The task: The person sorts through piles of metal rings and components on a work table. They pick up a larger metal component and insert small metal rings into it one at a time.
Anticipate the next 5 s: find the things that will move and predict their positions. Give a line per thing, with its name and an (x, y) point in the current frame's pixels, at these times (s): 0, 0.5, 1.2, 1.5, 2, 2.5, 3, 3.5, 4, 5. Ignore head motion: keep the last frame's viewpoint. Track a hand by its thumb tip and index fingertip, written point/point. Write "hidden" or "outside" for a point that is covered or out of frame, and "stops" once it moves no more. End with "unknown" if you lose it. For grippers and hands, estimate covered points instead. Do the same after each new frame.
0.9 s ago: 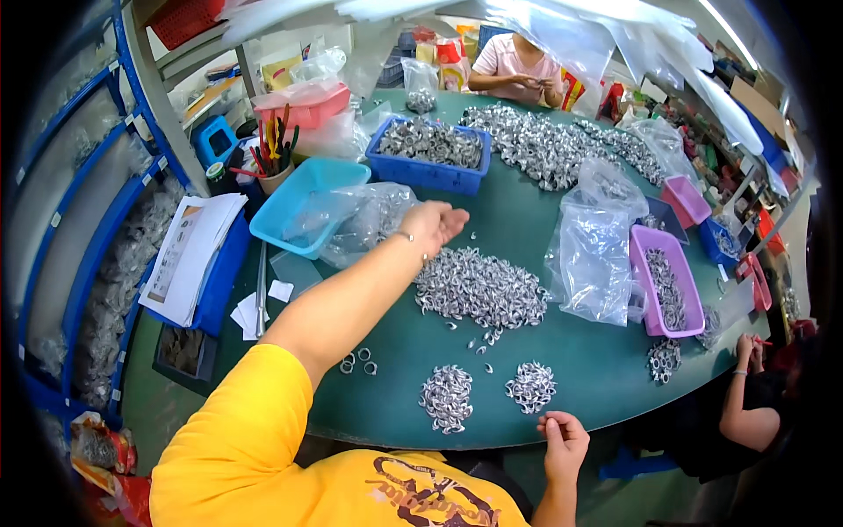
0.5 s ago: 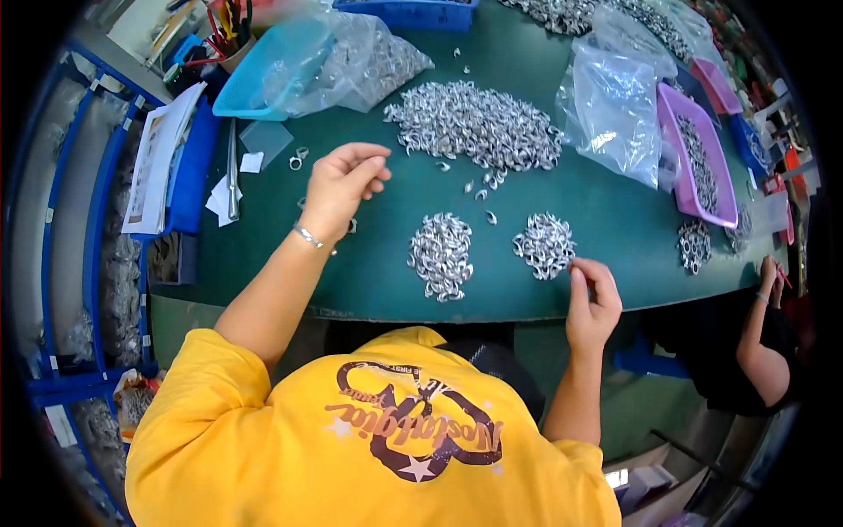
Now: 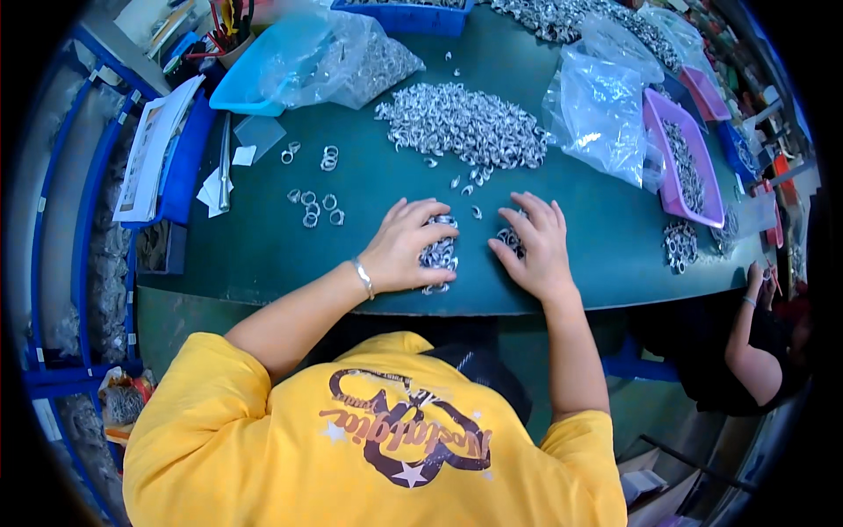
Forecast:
small silver crescent piece: (468, 190) (468, 190) (472, 206) (459, 236) (469, 230) hidden hidden hidden hidden hidden
small silver crescent piece: (456, 182) (456, 182) (456, 182) (456, 182) (456, 182) (462, 191) (470, 211) (476, 219) hidden hidden
small silver crescent piece: (431, 162) (431, 162) (431, 162) (431, 162) (431, 162) (431, 162) (431, 162) (431, 162) (437, 168) (482, 213)
left hand: (447, 272)/(453, 228) (363, 193)/(364, 170) (316, 266)/(316, 256) (317, 267)/(321, 258) stops
right hand: (496, 243)/(504, 215) (531, 217)/(532, 217) (481, 217)/(482, 218) (478, 242)/(474, 237) (473, 244)/(478, 237) (463, 201)/(463, 194) (484, 210)/(482, 206) (482, 222)/(482, 216) (448, 183)/(440, 177) (503, 210)/(500, 202)

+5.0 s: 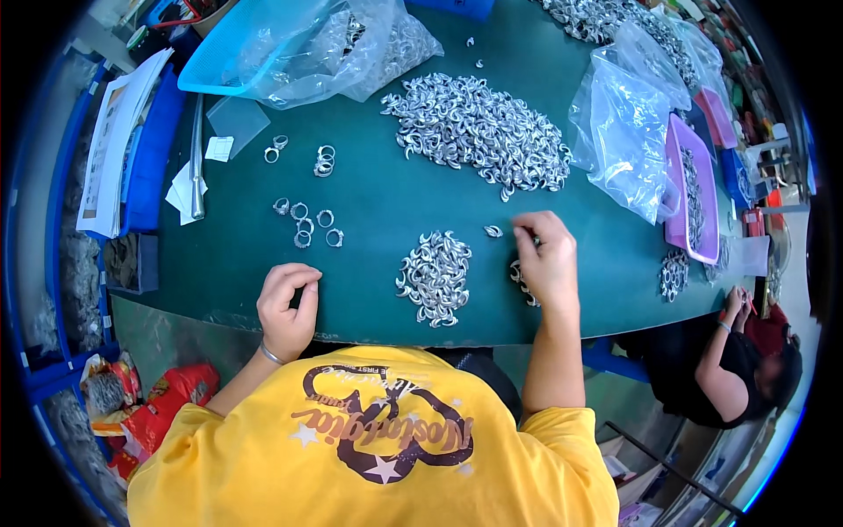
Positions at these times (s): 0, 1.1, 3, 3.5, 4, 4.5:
right hand: (516, 230)/(514, 222) (557, 252)/(556, 246) (503, 211)/(505, 209) (501, 237)/(500, 229) (534, 229)/(528, 224) (477, 246)/(476, 237)

